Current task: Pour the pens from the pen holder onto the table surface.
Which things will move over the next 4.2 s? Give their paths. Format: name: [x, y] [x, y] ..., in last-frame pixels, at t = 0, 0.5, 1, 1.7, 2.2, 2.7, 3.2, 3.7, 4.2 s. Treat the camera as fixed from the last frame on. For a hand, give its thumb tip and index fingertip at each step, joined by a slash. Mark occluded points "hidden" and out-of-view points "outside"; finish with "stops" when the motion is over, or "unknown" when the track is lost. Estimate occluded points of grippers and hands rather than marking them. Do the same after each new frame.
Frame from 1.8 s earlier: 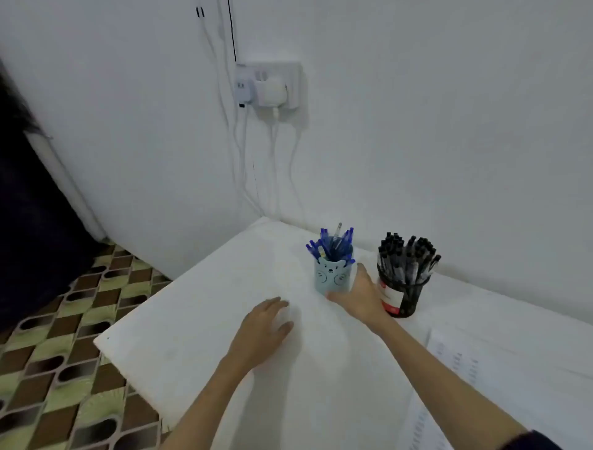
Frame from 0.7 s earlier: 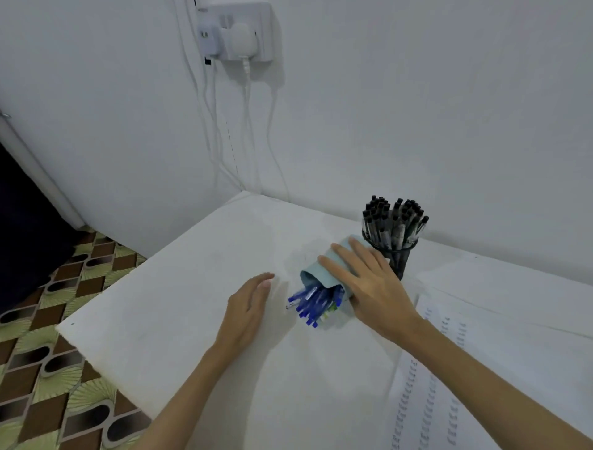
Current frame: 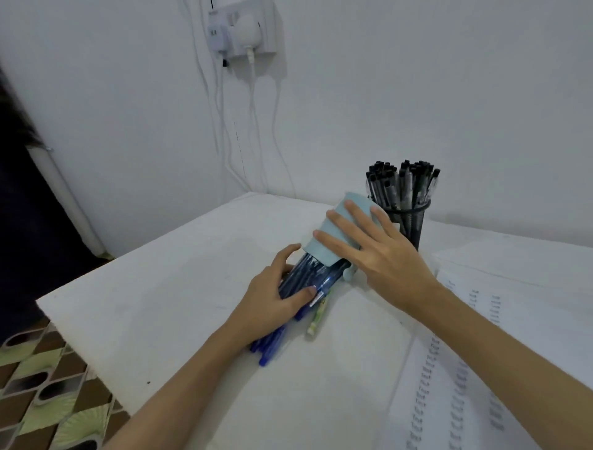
light blue bear pen holder: [341, 230] [361, 221] [396, 226] [396, 228] [357, 251] [297, 207] [310, 215] stops
bunch of blue pens: [296, 295] [292, 307] [291, 306] [291, 302] [289, 307] [282, 301] [279, 301] [273, 303] [272, 301]
green pen: [318, 316] [318, 316] [318, 316] [318, 316] [318, 316] [318, 316] [318, 316] [318, 316] [327, 293]
left hand: [318, 285]/[305, 241] [309, 294]/[302, 276] [309, 295]/[308, 258] [308, 297]/[327, 272] [322, 303]/[331, 276] [270, 282]/[276, 257] [264, 273]/[270, 247] [265, 297]/[268, 270] [272, 298]/[289, 272]
right hand: [367, 246]/[323, 222] [390, 252]/[338, 216] [418, 252]/[376, 202] [408, 261]/[410, 192] [333, 266]/[370, 215] [282, 214]/[317, 185] [298, 223]/[333, 203] [312, 304]/[301, 286] [347, 307]/[314, 262]

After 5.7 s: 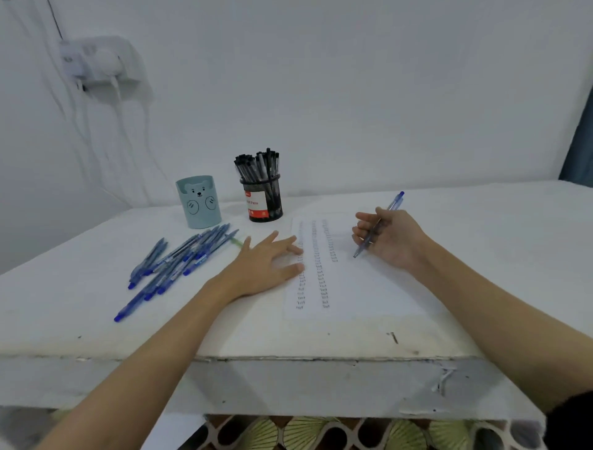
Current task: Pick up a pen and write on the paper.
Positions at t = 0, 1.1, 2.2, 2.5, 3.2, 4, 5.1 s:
blue ballpoint pen: [379, 225] [360, 211] [372, 207] [375, 208] [370, 211] [367, 209] [382, 205]
left hand: [305, 264]/[306, 254] [319, 253]/[321, 238] [320, 250]/[323, 238] [321, 248]/[327, 236] [322, 243]/[334, 232] [322, 242]/[335, 232] [325, 242]/[328, 232]
right hand: [376, 212]/[358, 218] [356, 191]/[332, 215] [331, 219]/[343, 239] [346, 234]/[357, 234] [340, 233]/[356, 233] [343, 232]/[357, 230] [349, 224]/[358, 228]

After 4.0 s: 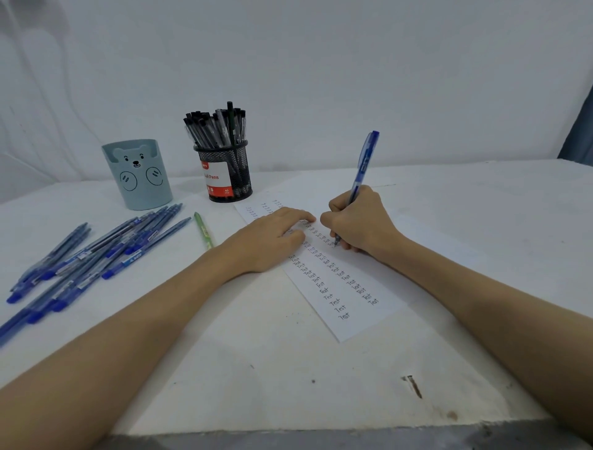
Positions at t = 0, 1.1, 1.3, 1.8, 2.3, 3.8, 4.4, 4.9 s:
green pen: [204, 232] [204, 232] [204, 232] [204, 232] [204, 232] [218, 246] [398, 143] [444, 200]
blue ballpoint pen: [357, 186] [376, 181] [400, 164] [361, 179] [398, 192] [470, 213] stops
sheet of paper with writing: [350, 264] [350, 264] [352, 264] [399, 298] [426, 291] [367, 246] [413, 283] [428, 285]
left hand: [300, 230]/[317, 216] [304, 230]/[308, 216] [312, 233]/[312, 218] [332, 248]/[336, 233] [337, 240]/[342, 232] [144, 286]/[165, 273] [296, 245]/[305, 224] [358, 230]/[365, 223]
right hand: [328, 216]/[348, 215] [337, 205]/[349, 212] [360, 176]/[373, 180] [347, 162]/[332, 166] [391, 189]/[379, 191] [210, 233]/[207, 230] [370, 172]/[391, 150] [391, 204]/[414, 241]

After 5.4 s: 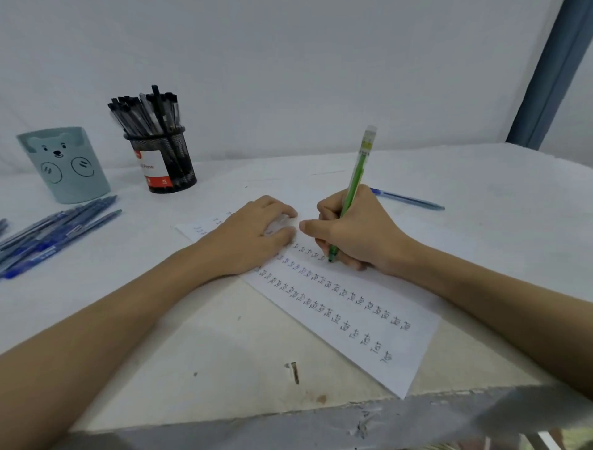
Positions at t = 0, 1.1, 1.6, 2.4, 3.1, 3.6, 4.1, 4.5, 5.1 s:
green pen: [353, 192] [348, 192] [348, 193] [559, 204] outside hidden hidden hidden hidden
left hand: [296, 227]/[301, 212] [294, 224]/[301, 210] [294, 224]/[302, 211] [452, 238]/[468, 241] outside outside outside outside [71, 292]/[92, 282]
right hand: [306, 223]/[345, 228] [318, 224]/[347, 229] [317, 222]/[350, 228] [536, 170]/[521, 201] outside outside outside outside [132, 255]/[137, 260]

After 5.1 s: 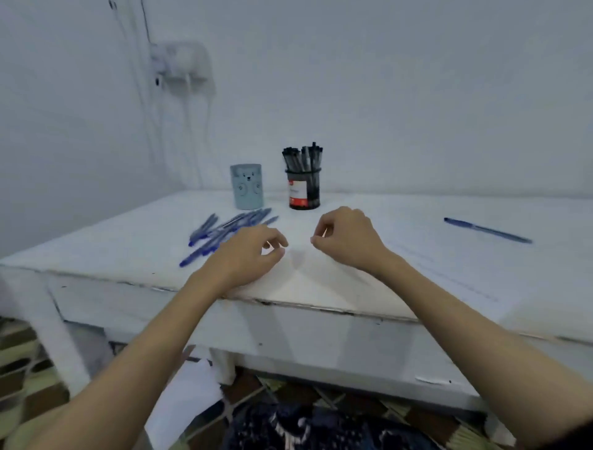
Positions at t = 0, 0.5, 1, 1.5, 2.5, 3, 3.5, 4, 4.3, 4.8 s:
blue ballpoint pen: [267, 222] [245, 235] [258, 207] [423, 168] [422, 198] [431, 193] [424, 200] [419, 204] stops
sheet of paper with writing: [454, 269] [454, 269] [454, 269] [444, 264] [412, 261] [403, 255] stops
left hand: [284, 248]/[289, 246] [232, 260]/[243, 256] [242, 255]/[250, 252] [382, 238]/[372, 225] [387, 232]/[390, 221] [378, 229]/[378, 222] [385, 228]/[383, 222] [381, 230]/[384, 222] [377, 230]/[374, 217] [377, 230]/[376, 218]
right hand: [315, 234]/[314, 238] [253, 229]/[240, 226] [268, 205]/[256, 193] [432, 155]/[439, 152] [434, 161]/[430, 187] [395, 196]/[403, 202] [385, 200]/[394, 230] [390, 228]/[411, 228] stops

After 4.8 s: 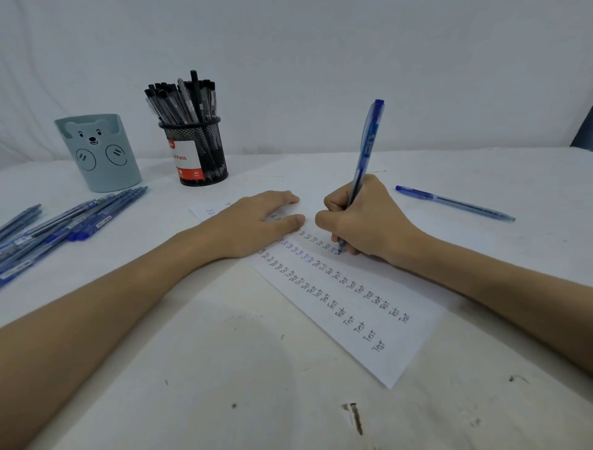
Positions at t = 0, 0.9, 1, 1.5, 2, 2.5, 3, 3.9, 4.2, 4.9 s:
blue ballpoint pen: [361, 176] [363, 175] [374, 172] [391, 174] [411, 191] [412, 188] [404, 200] [404, 200] hidden hidden
blue ballpoint pen: hidden hidden hidden hidden hidden hidden [62, 224] [141, 129] [323, 161] [351, 166]
sheet of paper with writing: [343, 269] [343, 269] [343, 269] [353, 275] [366, 277] [366, 272] [281, 306] [281, 306] [327, 291] [333, 273]
left hand: [305, 216]/[305, 194] [304, 215]/[303, 196] [303, 213]/[295, 194] [310, 221]/[309, 202] [308, 223]/[318, 206] [308, 222]/[313, 207] [58, 330]/[91, 284] [81, 293]/[116, 263] [236, 244]/[254, 223] [251, 235]/[265, 219]
right hand: [320, 213]/[352, 215] [327, 210]/[354, 213] [321, 197]/[346, 216] [373, 145]/[364, 169] [394, 191]/[394, 188] [404, 183]/[417, 187] [93, 210]/[78, 211] [140, 66]/[119, 60] [324, 83]/[317, 109] [338, 137]/[322, 177]

